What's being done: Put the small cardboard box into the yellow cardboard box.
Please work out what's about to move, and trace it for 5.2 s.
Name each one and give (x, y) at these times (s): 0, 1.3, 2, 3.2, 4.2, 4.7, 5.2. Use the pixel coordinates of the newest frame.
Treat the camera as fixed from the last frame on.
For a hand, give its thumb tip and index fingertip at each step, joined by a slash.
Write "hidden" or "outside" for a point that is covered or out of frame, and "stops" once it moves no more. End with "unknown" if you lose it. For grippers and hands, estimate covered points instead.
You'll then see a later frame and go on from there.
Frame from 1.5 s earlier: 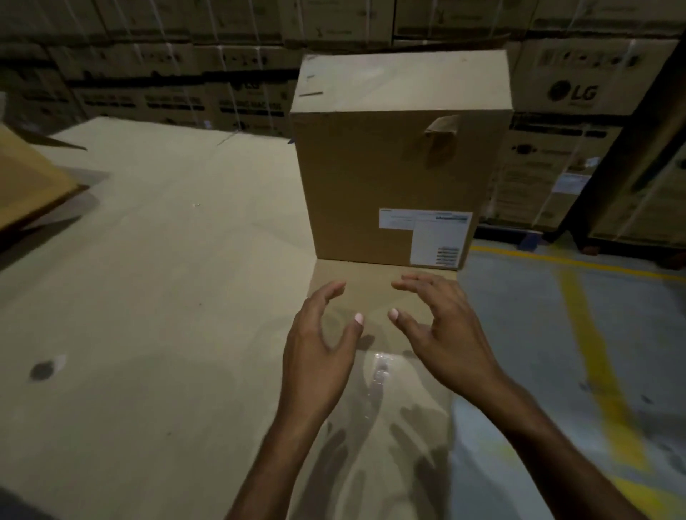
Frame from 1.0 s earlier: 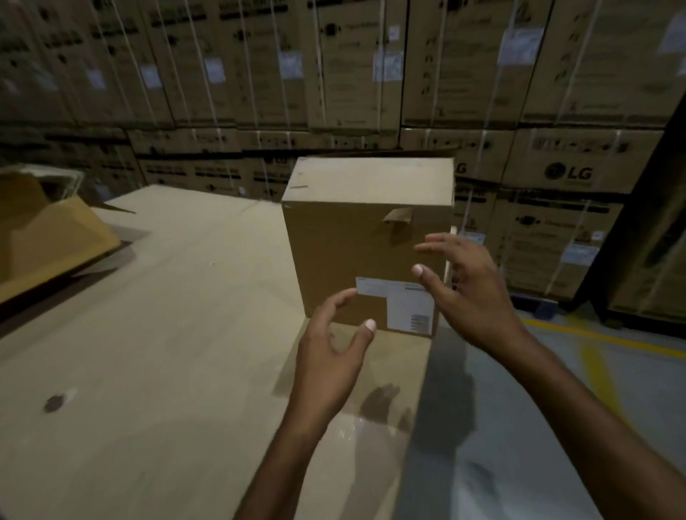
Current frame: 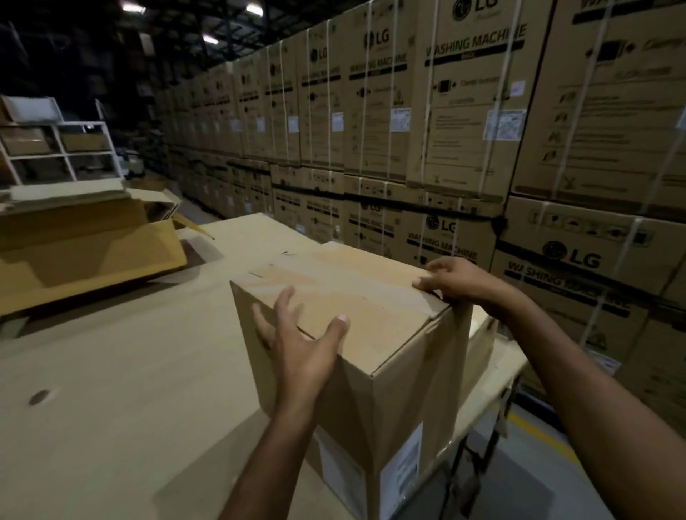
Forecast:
tall brown cardboard box with white labels: (359, 359) outside outside outside outside outside outside
right hand: (410, 282)/(422, 287) outside unknown

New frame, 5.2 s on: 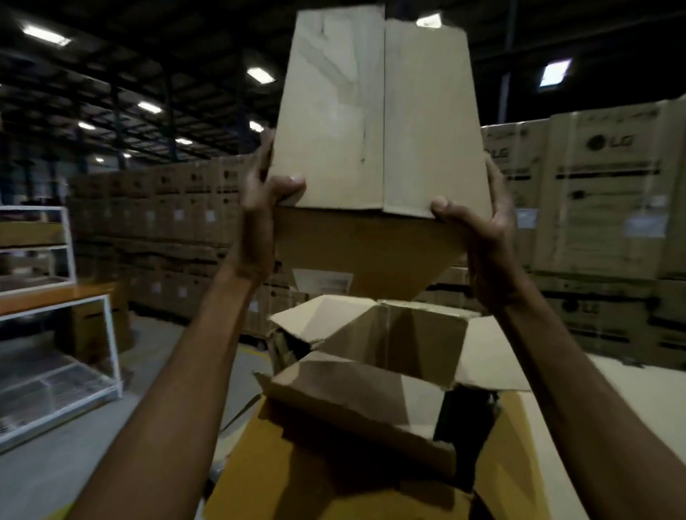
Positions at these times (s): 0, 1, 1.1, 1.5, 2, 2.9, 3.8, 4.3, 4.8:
tall brown cardboard box with white labels: (375, 172) (382, 307) (383, 321) (389, 340) (387, 342) (361, 336) (401, 339) (374, 330) (386, 348)
left hand: (304, 189)/(307, 151) (367, 240)/(371, 250) (376, 264)/(377, 271) (384, 316)/(382, 311) (367, 294)/(368, 300) (333, 306)/(342, 306) (401, 309)/(404, 308) (349, 312)/(353, 316) (366, 321)/(374, 319)
right hand: (440, 209)/(477, 160) (415, 251)/(421, 265) (409, 270)/(417, 284) (405, 327)/(416, 323) (387, 308)/(386, 303) (359, 314)/(362, 311) (435, 312)/(440, 323) (406, 327)/(399, 332) (421, 322)/(410, 312)

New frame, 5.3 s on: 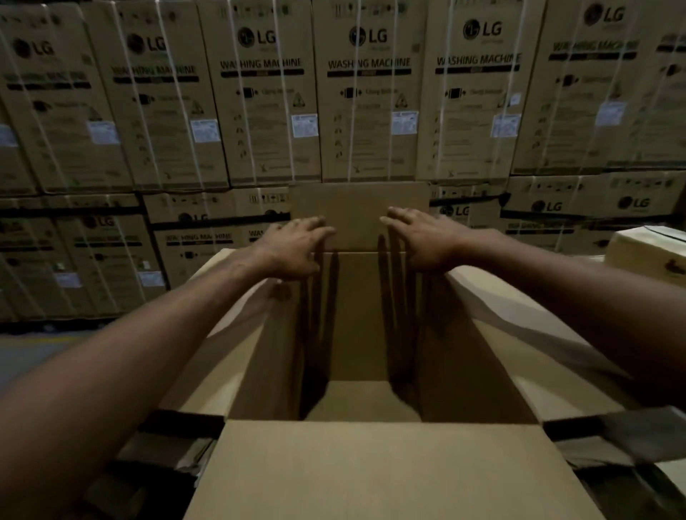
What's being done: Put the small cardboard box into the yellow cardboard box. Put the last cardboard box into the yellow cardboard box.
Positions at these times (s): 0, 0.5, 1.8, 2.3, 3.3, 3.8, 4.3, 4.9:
tall brown cardboard box with white labels: (364, 370) (361, 384) (374, 377) (376, 307) stops
left hand: (321, 264)/(335, 224) (318, 254)/(318, 249) (313, 372)/(275, 339) outside unknown
right hand: (408, 258)/(382, 212) (395, 275)/(385, 256) (453, 386)/(460, 360) outside unknown

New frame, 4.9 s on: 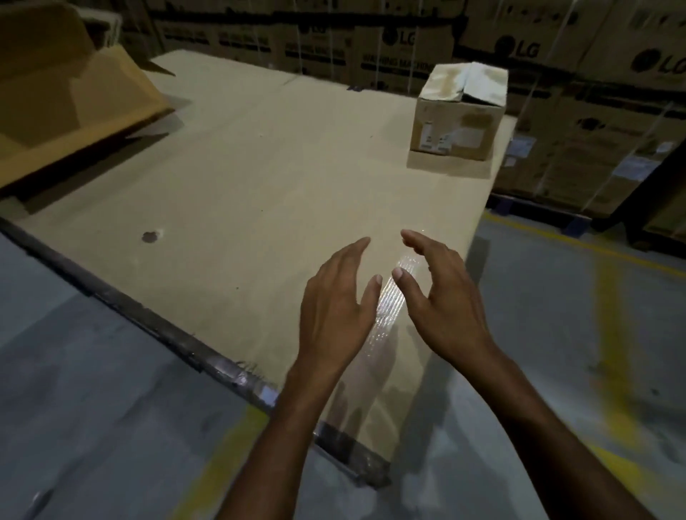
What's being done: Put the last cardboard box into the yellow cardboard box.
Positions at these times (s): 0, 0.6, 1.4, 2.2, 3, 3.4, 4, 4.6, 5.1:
small worn cardboard box with torn tape marks: (461, 111) (461, 111) (456, 119) (424, 102) (276, 212) (129, 255) outside outside outside
left hand: (380, 276)/(372, 239) (472, 181)/(484, 144) (453, 86)/(431, 81) (442, 80)/(412, 74) (349, 254)/(275, 253) (125, 368)/outside outside outside outside
right hand: (404, 268)/(410, 232) (510, 187)/(506, 152) (486, 90)/(489, 86) (494, 86)/(507, 50) (411, 249)/(404, 144) (228, 311)/(225, 200) outside outside outside

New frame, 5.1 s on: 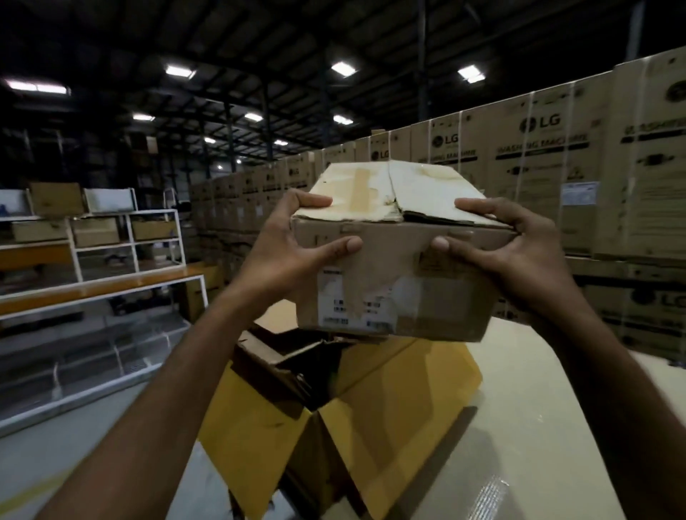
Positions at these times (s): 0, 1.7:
small worn cardboard box with torn tape marks: (397, 252) (312, 289)
left hand: (357, 240)/(330, 203) (303, 262)/(307, 265)
right hand: (443, 243)/(458, 200) (335, 271)/(334, 274)

